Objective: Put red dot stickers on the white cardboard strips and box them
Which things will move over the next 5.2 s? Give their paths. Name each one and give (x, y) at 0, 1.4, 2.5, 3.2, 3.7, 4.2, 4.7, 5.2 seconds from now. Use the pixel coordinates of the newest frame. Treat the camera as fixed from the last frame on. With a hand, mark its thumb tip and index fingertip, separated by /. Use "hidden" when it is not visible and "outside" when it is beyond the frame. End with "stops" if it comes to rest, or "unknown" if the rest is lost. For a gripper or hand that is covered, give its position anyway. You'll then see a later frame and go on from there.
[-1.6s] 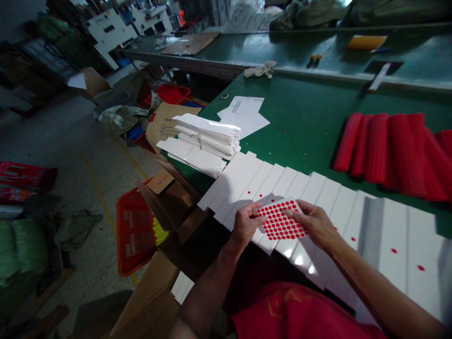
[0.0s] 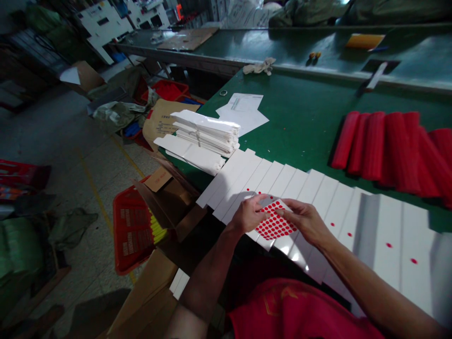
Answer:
left hand: (270, 216)/(268, 197) (236, 184)/(237, 184) (264, 198)/(265, 199) (266, 199)/(267, 198) (249, 181)/(249, 181) (230, 175)/(233, 176) (241, 183)/(244, 183) (261, 201)/(262, 203)
right hand: (277, 212)/(276, 205) (271, 209)/(273, 217) (268, 208)/(270, 215) (268, 205)/(272, 214) (270, 204)/(271, 213) (270, 205)/(273, 215) (269, 204)/(272, 213) (267, 204)/(269, 212)

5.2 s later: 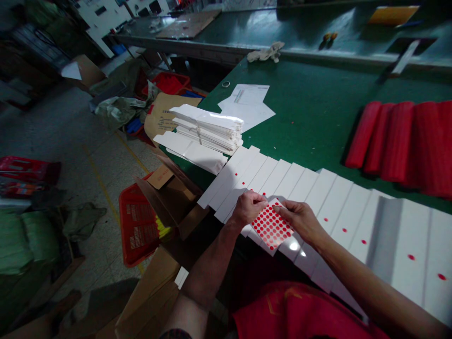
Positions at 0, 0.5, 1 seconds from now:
left hand: (266, 203)/(267, 205) (228, 175)/(231, 176) (222, 173)/(222, 173)

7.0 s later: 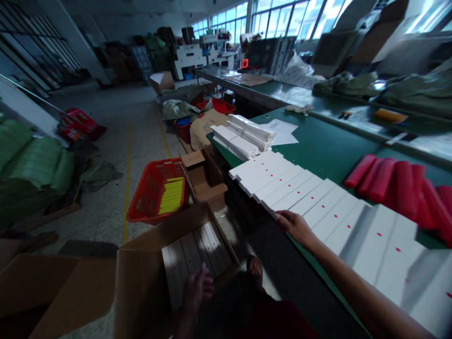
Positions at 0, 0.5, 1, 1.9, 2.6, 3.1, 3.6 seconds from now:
bunch of white cardboard strips: (277, 181) (277, 181) (274, 186) (265, 190) (271, 189) stops
left hand: (205, 262)/(208, 273) (245, 169)/(238, 164) (247, 177)/(240, 178) (243, 182)/(237, 187) (242, 180)/(237, 186) (246, 184)/(238, 187) (246, 184)/(240, 185)
right hand: (275, 216)/(273, 218) (283, 159)/(293, 152) (268, 162)/(274, 155) (262, 178)/(273, 172) (283, 187)/(303, 184) (284, 195)/(307, 192) (280, 187)/(293, 179)

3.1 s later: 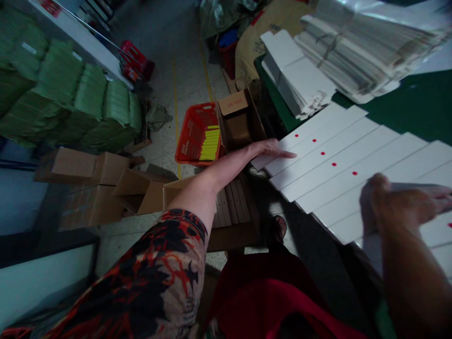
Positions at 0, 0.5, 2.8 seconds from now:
bunch of white cardboard strips: (343, 171) (340, 171) (333, 170)
left hand: (296, 156)/(281, 157) (296, 158)/(286, 153) (253, 166)/(249, 157)
right hand: (371, 184)/(449, 194) (372, 174)/(424, 164) (297, 140)/(304, 126)

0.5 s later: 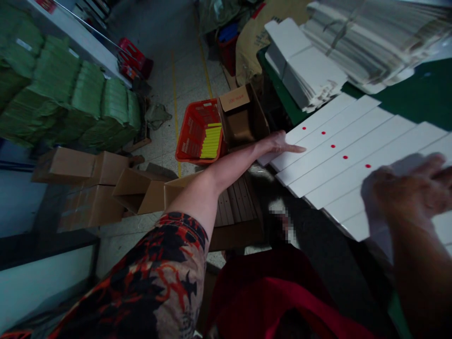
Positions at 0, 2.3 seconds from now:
left hand: (306, 152)/(294, 148) (258, 162)/(253, 153)
right hand: (388, 167)/(446, 155) (306, 133)/(313, 118)

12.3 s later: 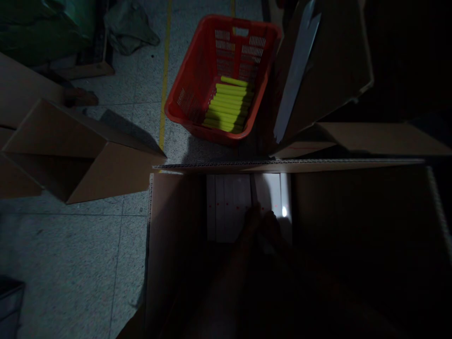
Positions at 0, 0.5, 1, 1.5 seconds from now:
left hand: (259, 202)/(260, 209) (246, 208)/(244, 213) (255, 223)/(252, 207) (246, 225)/(247, 208)
right hand: (264, 217)/(265, 218) (259, 216)/(264, 216) (257, 216)/(264, 215) (253, 215)/(258, 215)

